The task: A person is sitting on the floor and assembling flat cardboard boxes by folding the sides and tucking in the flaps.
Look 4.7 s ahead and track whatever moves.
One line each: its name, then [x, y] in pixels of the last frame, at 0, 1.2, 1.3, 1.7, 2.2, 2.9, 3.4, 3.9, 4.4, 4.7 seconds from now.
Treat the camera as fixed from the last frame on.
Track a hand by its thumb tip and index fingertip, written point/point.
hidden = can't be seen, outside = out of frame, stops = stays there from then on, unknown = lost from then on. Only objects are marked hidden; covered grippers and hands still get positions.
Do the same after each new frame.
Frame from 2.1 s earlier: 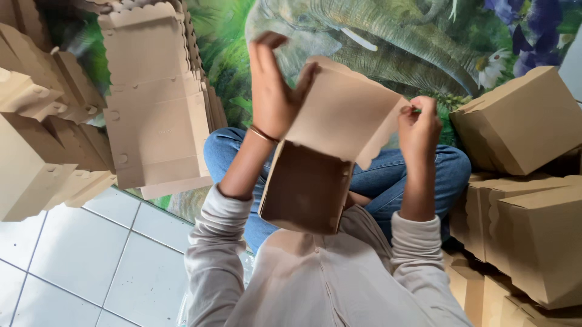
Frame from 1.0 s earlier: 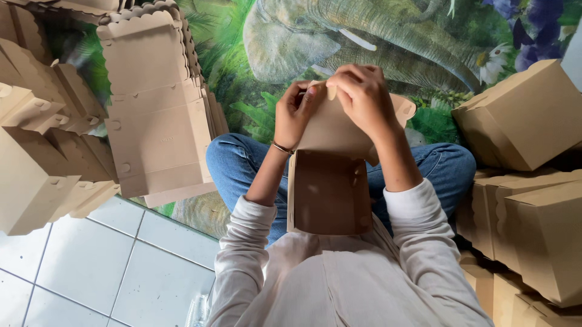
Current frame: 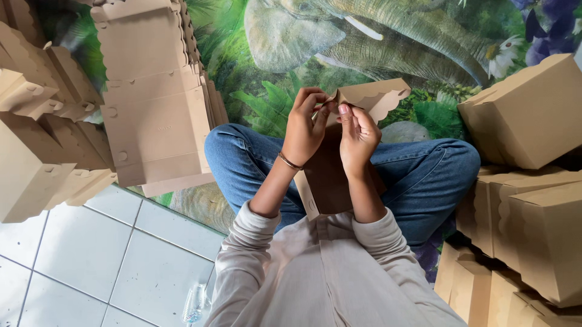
left hand: [330, 104]/[330, 103] [334, 118]/[333, 118] [335, 119]/[333, 118] [335, 113]/[333, 111] [334, 116]/[335, 113] [339, 117]/[338, 115] [340, 121]/[340, 118] stops
right hand: [342, 106]/[342, 107] [347, 122]/[349, 119] [343, 123]/[344, 120] [345, 123]/[347, 119] [343, 119]/[345, 121] [348, 119]/[345, 122] [346, 123]/[348, 119] stops

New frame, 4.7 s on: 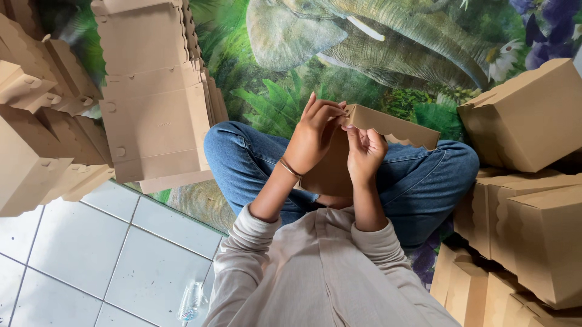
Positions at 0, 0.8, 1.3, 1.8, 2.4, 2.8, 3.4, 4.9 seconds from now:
brown cardboard box with scalloped lid: [347, 145] [344, 150] [356, 107] [350, 107] [345, 104] [347, 95] [491, 78] hidden
brown cardboard box blank with scalloped lid: [151, 88] [151, 88] [151, 88] [151, 88] [151, 88] [151, 88] [151, 88] [344, 7]
left hand: [345, 119]/[342, 117] [346, 120]/[346, 90] [325, 67]/[335, 41] [305, 122]/[313, 102] [315, 113]/[307, 119] [317, 109]/[307, 104] [423, 79]/[422, 67] [308, 88]/[303, 85]
right hand: [350, 126]/[352, 120] [342, 124]/[345, 123] [416, 87]/[416, 71] [386, 138]/[388, 102] [365, 124]/[388, 104] [372, 118]/[384, 106] [504, 136]/[526, 127] [332, 89]/[331, 82]

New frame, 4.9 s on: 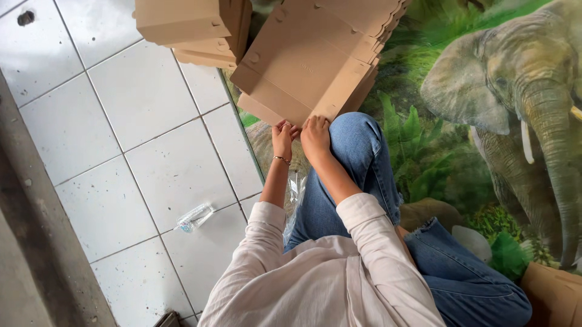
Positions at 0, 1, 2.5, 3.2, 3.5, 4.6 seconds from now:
brown cardboard box blank with scalloped lid: [314, 50] [261, 97] [322, 88] [325, 88] [323, 85] [318, 80]
left hand: [289, 124]/[284, 120] [283, 160]/[285, 159] [280, 155]/[282, 147] [277, 163]/[280, 155] [282, 143]/[283, 141] [272, 134]/[270, 129]
right hand: [310, 126]/[309, 119] [334, 180]/[326, 167] [281, 160]/[267, 129] [289, 124]/[294, 117] [298, 126]/[299, 107] [355, 146]/[370, 131]

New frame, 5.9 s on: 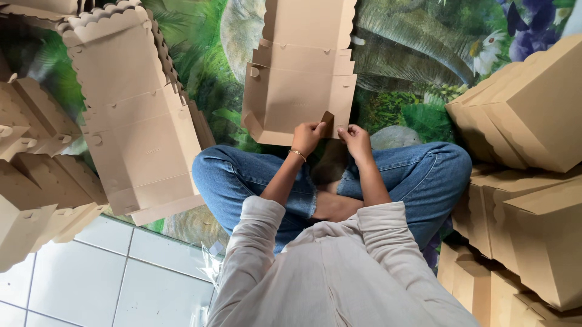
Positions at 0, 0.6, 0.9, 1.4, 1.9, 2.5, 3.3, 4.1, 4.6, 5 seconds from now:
brown cardboard box blank with scalloped lid: [303, 62] [304, 61] [304, 61] [305, 60] [306, 61] [307, 62] [310, 62] [325, 67] [330, 64] [331, 62]
left hand: [325, 124]/[325, 126] [324, 127]/[316, 131] [326, 126]/[321, 131] [321, 123]/[323, 128] [324, 133]/[327, 128] [324, 130]/[326, 126] [333, 132]/[333, 126] [288, 134]/[287, 134] [309, 133]/[305, 134] [311, 136]/[306, 138]
right hand: [337, 129]/[340, 127] [327, 133]/[328, 136] [327, 132]/[328, 134] [327, 130]/[327, 131] [330, 132]/[332, 133] [329, 131]/[332, 130] [326, 133]/[333, 137] [302, 146]/[305, 145] [311, 137]/[310, 134] [312, 139]/[312, 134]

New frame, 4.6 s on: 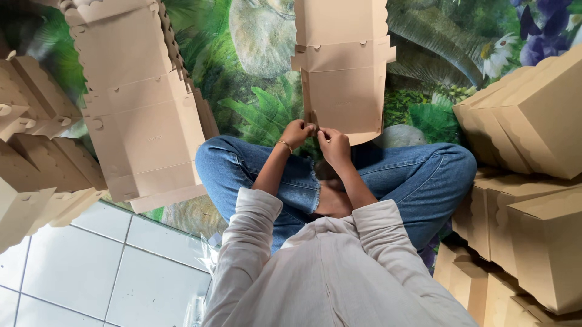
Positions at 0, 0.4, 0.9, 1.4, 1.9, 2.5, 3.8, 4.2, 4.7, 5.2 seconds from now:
brown cardboard box blank with scalloped lid: [342, 58] [343, 56] [339, 59] [339, 58] [341, 57] [341, 59] [347, 72] [346, 91] [344, 103] [343, 90]
left hand: [315, 128]/[311, 129] [318, 130]/[312, 133] [317, 134]/[313, 134] [319, 132]/[312, 135] [317, 131]/[316, 132] [322, 131]/[314, 135] [317, 77]/[317, 74] [309, 104]/[305, 103] [301, 108]/[295, 102] [360, 119]/[344, 115]
right hand: [319, 132]/[317, 129] [319, 133]/[319, 129] [320, 131]/[321, 128] [321, 131]/[321, 129] [320, 134]/[320, 131] [320, 131]/[317, 128] [366, 77]/[370, 73] [364, 117]/[373, 117] [373, 87]/[374, 89] [366, 81]/[370, 95]

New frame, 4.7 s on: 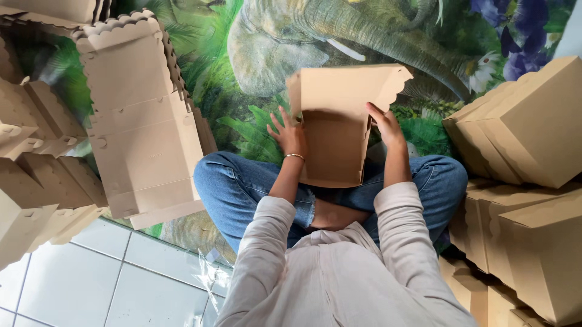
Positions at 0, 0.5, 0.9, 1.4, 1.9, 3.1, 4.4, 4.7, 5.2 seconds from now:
brown cardboard box blank with scalloped lid: [338, 120] [337, 107] [337, 110] [335, 110] [331, 110] [335, 108] [338, 108] [337, 108] [343, 102]
left hand: [297, 126]/[292, 120] [354, 135]/[339, 131] [363, 128]/[358, 126] [362, 129]/[360, 128] [359, 128]/[356, 128] [357, 126]/[351, 129] [359, 126]/[360, 130] [361, 126]/[363, 130] [315, 119]/[310, 116]
right hand: [365, 104]/[367, 106] [358, 99]/[363, 112] [357, 111]/[364, 127] [366, 128]/[363, 130] [360, 125]/[359, 128] [361, 127]/[360, 129] [363, 127]/[364, 129] [364, 128]/[363, 129] [361, 131]/[372, 128]

